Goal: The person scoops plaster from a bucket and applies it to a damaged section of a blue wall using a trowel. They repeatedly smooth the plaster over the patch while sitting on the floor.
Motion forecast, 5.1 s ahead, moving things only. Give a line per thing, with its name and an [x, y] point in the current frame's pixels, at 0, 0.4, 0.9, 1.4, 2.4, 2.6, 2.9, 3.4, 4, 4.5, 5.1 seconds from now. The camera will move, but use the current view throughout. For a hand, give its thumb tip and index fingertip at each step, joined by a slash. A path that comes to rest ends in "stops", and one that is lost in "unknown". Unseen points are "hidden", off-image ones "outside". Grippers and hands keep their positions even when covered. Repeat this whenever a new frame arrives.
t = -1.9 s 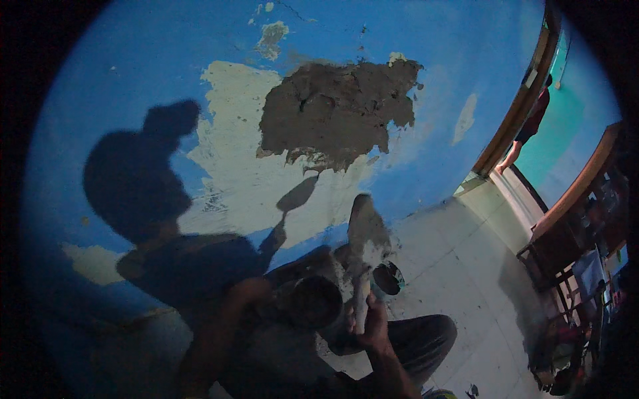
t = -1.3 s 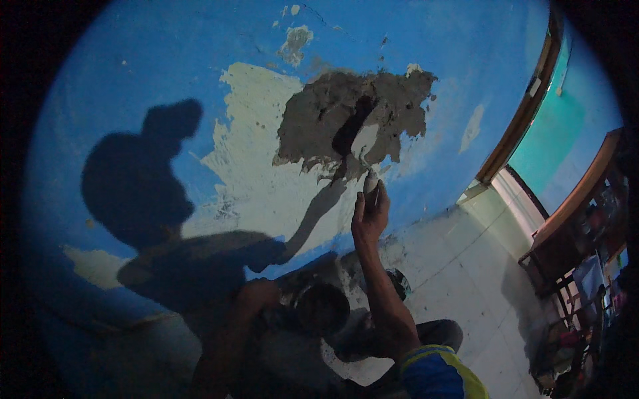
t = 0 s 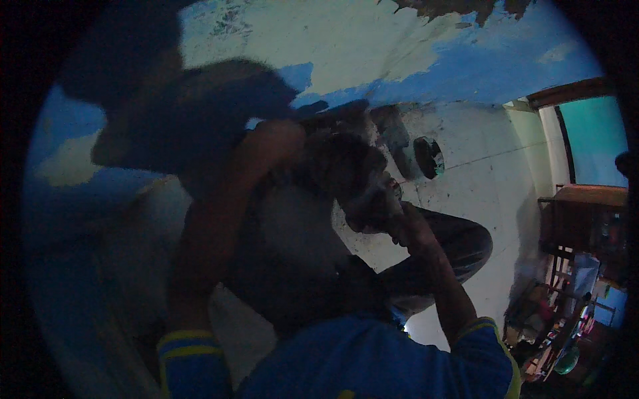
large pointed trowel with pale handle: [379, 190] [362, 177] [359, 145] [371, 164] [355, 182] [350, 183] [354, 184] [355, 178] [410, 177] outside hidden
small metal trowel: hidden hidden hidden hidden hidden hidden hidden [312, 116] [295, 115] [298, 124] hidden
left hand: [302, 147]/[290, 146] [303, 149]/[297, 149] [297, 147]/[295, 142] [300, 147]/[297, 143] [301, 141]/[296, 141] [300, 142]/[296, 141] [307, 137]/[301, 136] [294, 121]/[288, 121] [280, 128]/[273, 127] [282, 132]/[272, 132] [273, 130]/[273, 128]
right hand: [392, 210]/[389, 204] [381, 181]/[374, 168] [370, 142]/[369, 135] [380, 165]/[380, 161] [373, 185]/[372, 184] [368, 190]/[362, 192] [368, 198]/[359, 198] [384, 203]/[377, 203] [423, 225]/[406, 211] [468, 29]/[469, 22] outside

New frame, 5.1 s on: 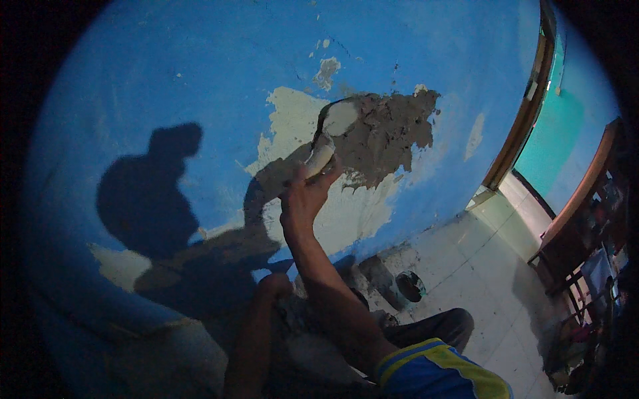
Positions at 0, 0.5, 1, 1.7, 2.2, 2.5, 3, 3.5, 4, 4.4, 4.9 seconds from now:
large pointed trowel with pale handle: [334, 130] [269, 187] [380, 314] [358, 319] [360, 323] [362, 328] [351, 327] [398, 230] [393, 168] [412, 129] [421, 115]
small metal trowel: hidden hidden hidden hidden hidden hidden [315, 276] [303, 278] [296, 280] [299, 280] [303, 280]
left hand: [287, 290]/[286, 288] [287, 296]/[283, 292] [305, 301]/[300, 293] [307, 303]/[307, 299] [303, 299]/[304, 296] [304, 298]/[304, 297] [300, 286]/[294, 287] [296, 286]/[289, 285] [292, 290]/[281, 288] [292, 293]/[281, 292] [292, 290]/[289, 292]
right hand: [301, 164]/[332, 155] [269, 253]/[295, 224] [403, 327]/[397, 326] [374, 316]/[367, 310] [366, 319]/[366, 315] [372, 326]/[377, 322] [371, 343]/[364, 340] [408, 280]/[390, 269] [396, 206]/[409, 191] [441, 156]/[439, 143] [447, 142]/[444, 128]

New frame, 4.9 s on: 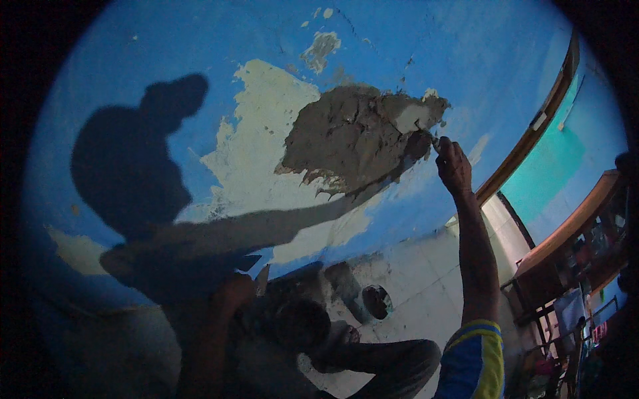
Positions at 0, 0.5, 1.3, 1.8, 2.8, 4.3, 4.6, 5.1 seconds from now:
large pointed trowel with pale handle: [419, 122] [402, 238] [323, 324] [301, 326] [317, 334] [371, 259] [389, 191] [347, 149]
small metal trowel: [261, 280] [264, 284] hidden hidden hidden hidden [269, 267] [262, 266]
left hand: [248, 290]/[245, 291] [250, 289]/[247, 292] [282, 301]/[280, 298] [278, 296]/[276, 292] [281, 296]/[280, 292] [262, 276]/[255, 277] [259, 281]/[248, 282] [253, 278]/[242, 275]
right hand: [443, 157]/[443, 140] [407, 279]/[419, 264] [344, 326]/[341, 315] [317, 328]/[319, 324] [324, 331]/[326, 326] [372, 303]/[359, 296] [371, 248]/[372, 230] [317, 191]/[341, 185]

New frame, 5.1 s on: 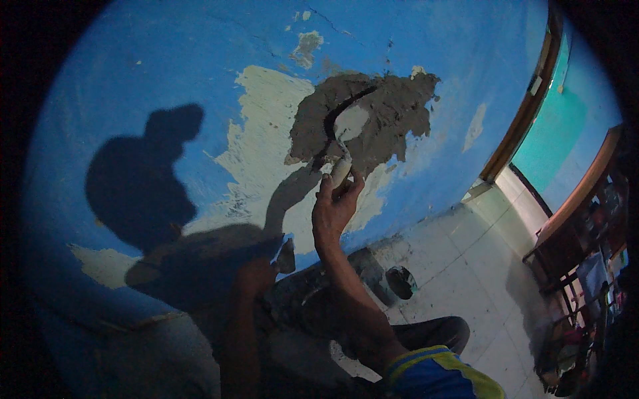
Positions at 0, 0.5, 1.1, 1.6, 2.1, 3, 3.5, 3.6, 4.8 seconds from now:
large pointed trowel with pale handle: [348, 135] [322, 154] [386, 159] [399, 108] [414, 96] [395, 102] [431, 118] [426, 125] [413, 139]
small metal trowel: [285, 258] [290, 257] [295, 262] [301, 258] [298, 259] stops
left hand: [277, 270]/[266, 269] [284, 271]/[273, 273] [285, 275]/[276, 277] [292, 271]/[280, 271] [291, 271]/[279, 272] [292, 271]/[282, 274] [289, 274]/[281, 276] stops
right hand: [327, 178]/[349, 169] [320, 209]/[338, 193] [419, 184]/[417, 169] [430, 135]/[429, 118] [439, 128]/[441, 111] [424, 138]/[424, 119] [434, 160]/[443, 147] [432, 166]/[440, 152] [422, 175]/[430, 163]

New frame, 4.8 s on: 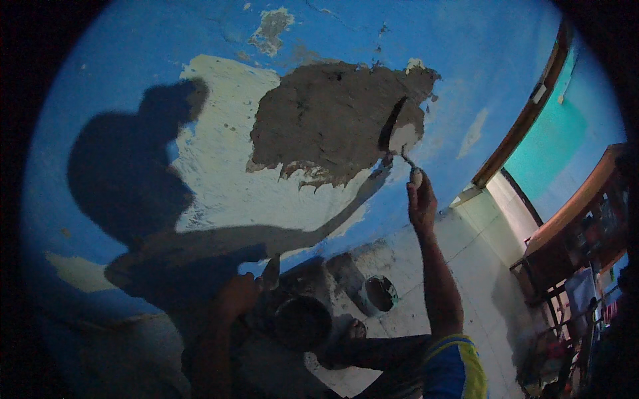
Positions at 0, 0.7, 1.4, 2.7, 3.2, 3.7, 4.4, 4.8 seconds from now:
large pointed trowel with pale handle: [403, 143] [346, 149] [347, 132] [328, 181] [316, 155] [245, 163] [369, 163] [369, 203]
right hand: [411, 183]/[420, 170] [353, 197]/[364, 185] [363, 182]/[362, 176] [325, 231]/[331, 220] [307, 207]/[301, 206] [262, 234]/[270, 213] [364, 201]/[379, 193] [367, 237]/[378, 229]

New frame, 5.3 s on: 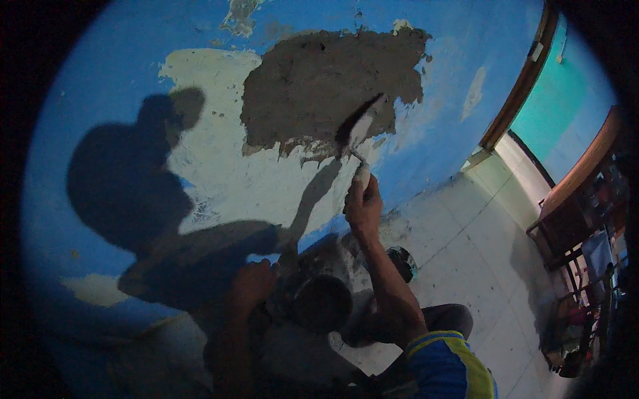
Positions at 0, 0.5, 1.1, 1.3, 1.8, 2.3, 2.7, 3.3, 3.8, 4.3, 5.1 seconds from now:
large pointed trowel with pale handle: [359, 137] [290, 178] [297, 152] [276, 154] [343, 147] [297, 193] [316, 148] [260, 157] [311, 140] [314, 181] [277, 179]
left hand: [276, 274]/[265, 273] [276, 277]/[264, 273] [269, 275]/[258, 274] [268, 275]/[260, 275] [265, 276]/[259, 276] [268, 280]/[263, 280] [272, 281]/[264, 279] [268, 281]/[262, 279] [265, 283]/[260, 281] [269, 287]/[265, 287] [272, 292]/[268, 290]
right hand: [356, 180]/[357, 176] [307, 227]/[313, 213] [290, 205]/[287, 203] [279, 212]/[276, 207] [324, 190]/[337, 184] [306, 238]/[319, 227] [314, 194]/[311, 201] [266, 216]/[271, 208] [303, 194]/[321, 181] [306, 232]/[315, 227] [290, 230]/[304, 210]

